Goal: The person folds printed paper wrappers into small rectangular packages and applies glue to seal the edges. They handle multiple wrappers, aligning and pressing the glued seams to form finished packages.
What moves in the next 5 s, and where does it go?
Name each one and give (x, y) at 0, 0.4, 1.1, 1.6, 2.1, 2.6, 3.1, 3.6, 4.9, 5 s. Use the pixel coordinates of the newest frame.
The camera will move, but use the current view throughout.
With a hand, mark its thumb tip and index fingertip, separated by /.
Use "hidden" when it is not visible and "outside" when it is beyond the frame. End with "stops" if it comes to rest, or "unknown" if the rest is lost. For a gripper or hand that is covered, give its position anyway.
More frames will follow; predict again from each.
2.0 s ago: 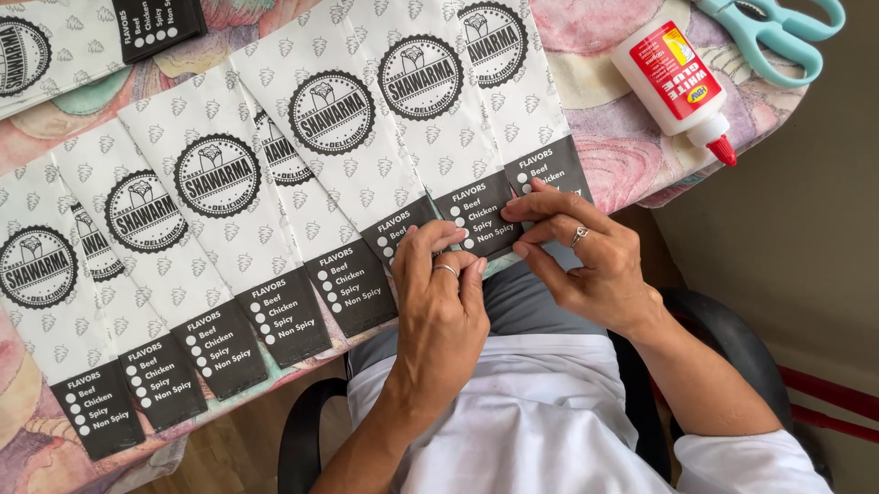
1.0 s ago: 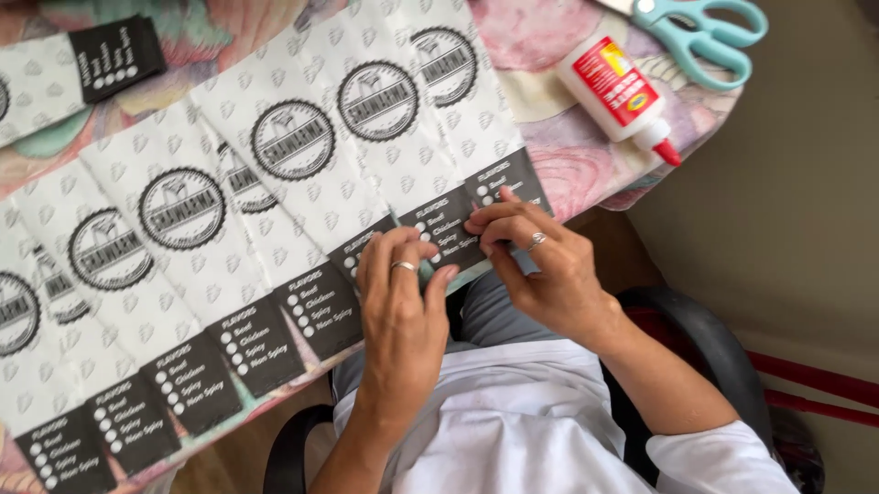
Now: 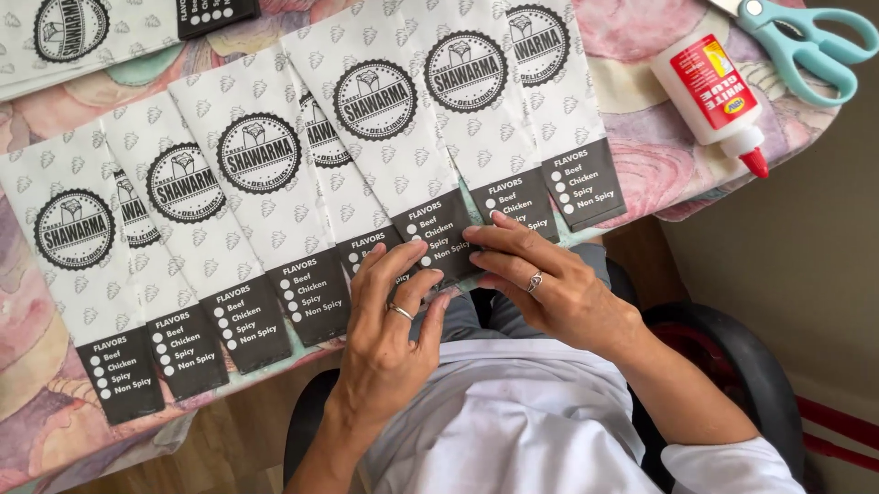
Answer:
white and black shawarma wrapper: (390, 134) (403, 139) (402, 138) (401, 135) (403, 137) (402, 166) (453, 114) stops
left hand: (444, 288)/(437, 275) (449, 291)/(430, 305) (437, 278)/(423, 284) (473, 265)/(434, 259) (426, 279)/(439, 265) (374, 322)/(371, 306) (380, 319)/(375, 305) (381, 319)/(373, 318) (407, 291)/(361, 284) (394, 291)/(356, 286)
right hand: (486, 281)/(474, 257) (491, 283)/(486, 269) (459, 266)/(470, 245) (481, 253)/(474, 248) (457, 268)/(455, 264) (417, 317)/(401, 303) (472, 244)/(449, 243) (420, 312)/(412, 298) (406, 287)/(402, 278) (406, 288)/(403, 282)

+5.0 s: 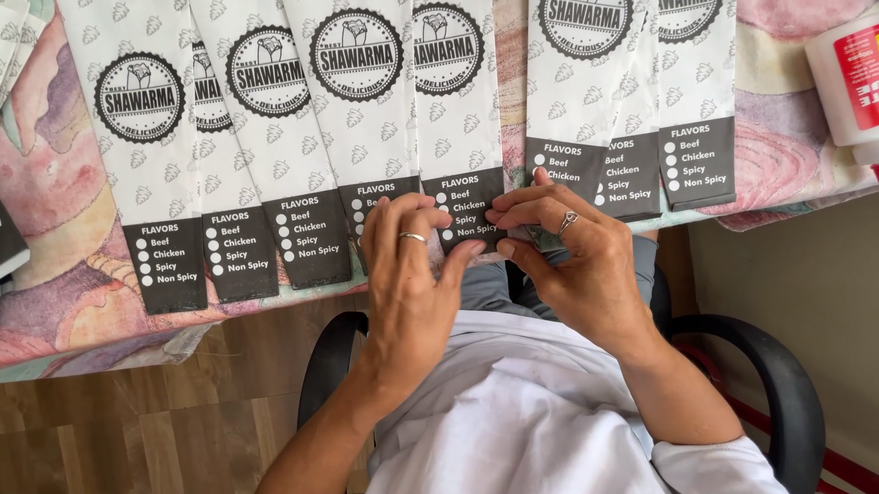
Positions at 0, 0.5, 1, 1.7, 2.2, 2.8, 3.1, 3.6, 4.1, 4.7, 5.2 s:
white and black shawarma wrapper: (279, 118) (279, 118) (279, 118) (279, 118) (279, 118) (279, 118) (279, 118) (279, 118) (279, 118) (284, 126) (289, 141)
white and black shawarma wrapper: (363, 99) (363, 99) (363, 99) (386, 109) (388, 112) (384, 114) (385, 114) (385, 112) (381, 111) (383, 121) (383, 121)
white and black shawarma wrapper: (452, 99) (452, 100) (460, 99) (482, 94) stops
left hand: (479, 238)/(447, 224) (443, 249)/(446, 223) (428, 280)/(430, 263) (398, 279)/(387, 272) (392, 271)/(386, 263) (383, 259)/(369, 267) (404, 252)/(379, 249) (370, 255)/(372, 247) (367, 256)/(371, 244) (300, 299)/(285, 277) (291, 299)/(295, 303)
right hand: (499, 237)/(502, 228) (501, 233)/(502, 224) (512, 242)/(494, 232) (437, 271)/(435, 264) (442, 266)/(437, 263) (429, 253)/(440, 262) (434, 252)/(436, 257) (432, 248)/(433, 245) (432, 253)/(433, 250) (327, 306)/(321, 279) (347, 294)/(342, 286)

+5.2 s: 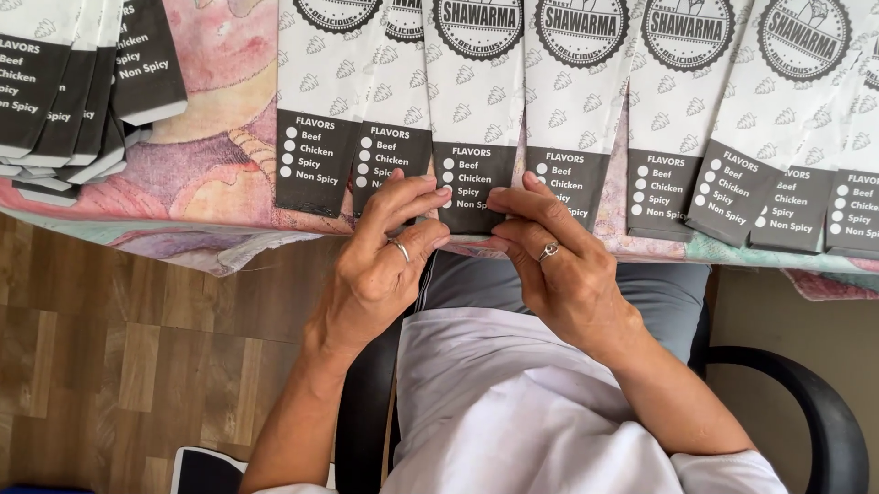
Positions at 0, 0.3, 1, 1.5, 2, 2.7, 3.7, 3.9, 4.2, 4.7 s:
white and black shawarma wrapper: (397, 62) (397, 62) (397, 62) (397, 62) (397, 62) (409, 77) (414, 77) stops
left hand: (437, 229)/(441, 234) (444, 218)/(435, 220) (439, 204)/(426, 188) (458, 210)/(437, 191) (352, 231)/(346, 203) (360, 220)/(359, 222) (358, 197)/(328, 182) (345, 198)/(334, 185) (362, 202)/(345, 182) (348, 208)/(347, 196)
right hand: (506, 238)/(496, 230) (497, 218)/(503, 226) (478, 216)/(496, 205) (507, 223)/(496, 207) (406, 246)/(399, 219) (416, 225)/(412, 226) (406, 207)/(415, 200) (421, 208)/(411, 201) (422, 213)/(411, 205) (421, 219)/(410, 203)

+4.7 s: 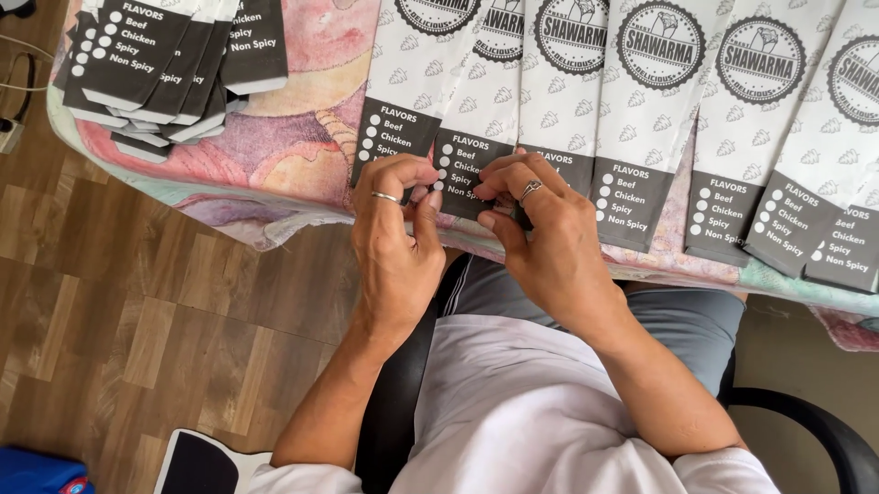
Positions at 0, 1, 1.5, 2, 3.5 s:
left hand: (423, 192)/(430, 179) (370, 205)/(365, 203) (368, 183)/(341, 187) (361, 185)/(351, 167) (392, 167)/(355, 139)
right hand: (488, 212)/(483, 195) (410, 216)/(412, 212) (419, 194)/(424, 200) (431, 190)/(412, 186) (452, 210)/(417, 178)

